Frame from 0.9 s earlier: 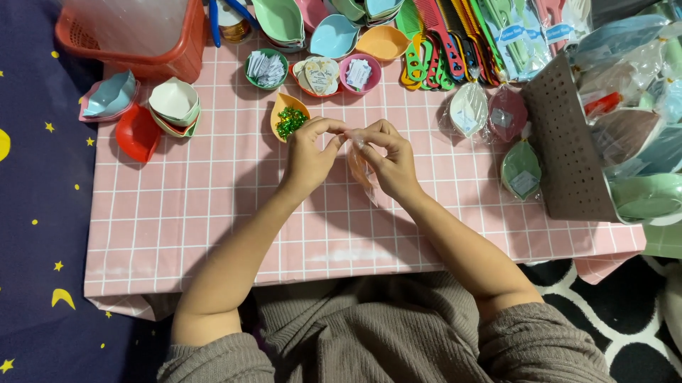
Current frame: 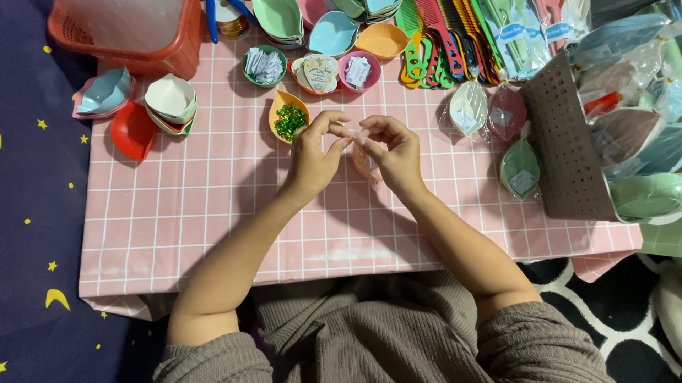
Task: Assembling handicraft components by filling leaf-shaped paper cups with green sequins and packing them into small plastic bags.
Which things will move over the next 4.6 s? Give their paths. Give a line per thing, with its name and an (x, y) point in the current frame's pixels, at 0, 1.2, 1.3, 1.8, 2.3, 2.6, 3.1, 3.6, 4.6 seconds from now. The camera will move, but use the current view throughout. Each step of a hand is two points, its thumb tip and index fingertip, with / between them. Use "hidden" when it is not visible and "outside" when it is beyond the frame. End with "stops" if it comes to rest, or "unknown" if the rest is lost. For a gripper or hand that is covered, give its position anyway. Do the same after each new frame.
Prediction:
orange leaf-shaped cup in a clear plastic bag: (363, 162) (367, 169) (365, 167) (367, 162) (370, 159) (366, 164) (365, 168) (357, 169) (353, 177)
left hand: (350, 137)/(351, 121) (360, 161)/(366, 143) (362, 156)/(363, 144) (359, 142)/(354, 137) (353, 136)/(351, 132) (355, 137)/(350, 129) (354, 137)/(349, 129) (356, 141)/(351, 136) (363, 153)/(357, 155)
right hand: (354, 138)/(361, 122) (350, 161)/(363, 98) (352, 158)/(368, 98) (349, 146)/(376, 97) (353, 142)/(374, 103) (355, 146)/(371, 109) (353, 145)/(369, 112) (359, 141)/(368, 108) (355, 149)/(354, 128)

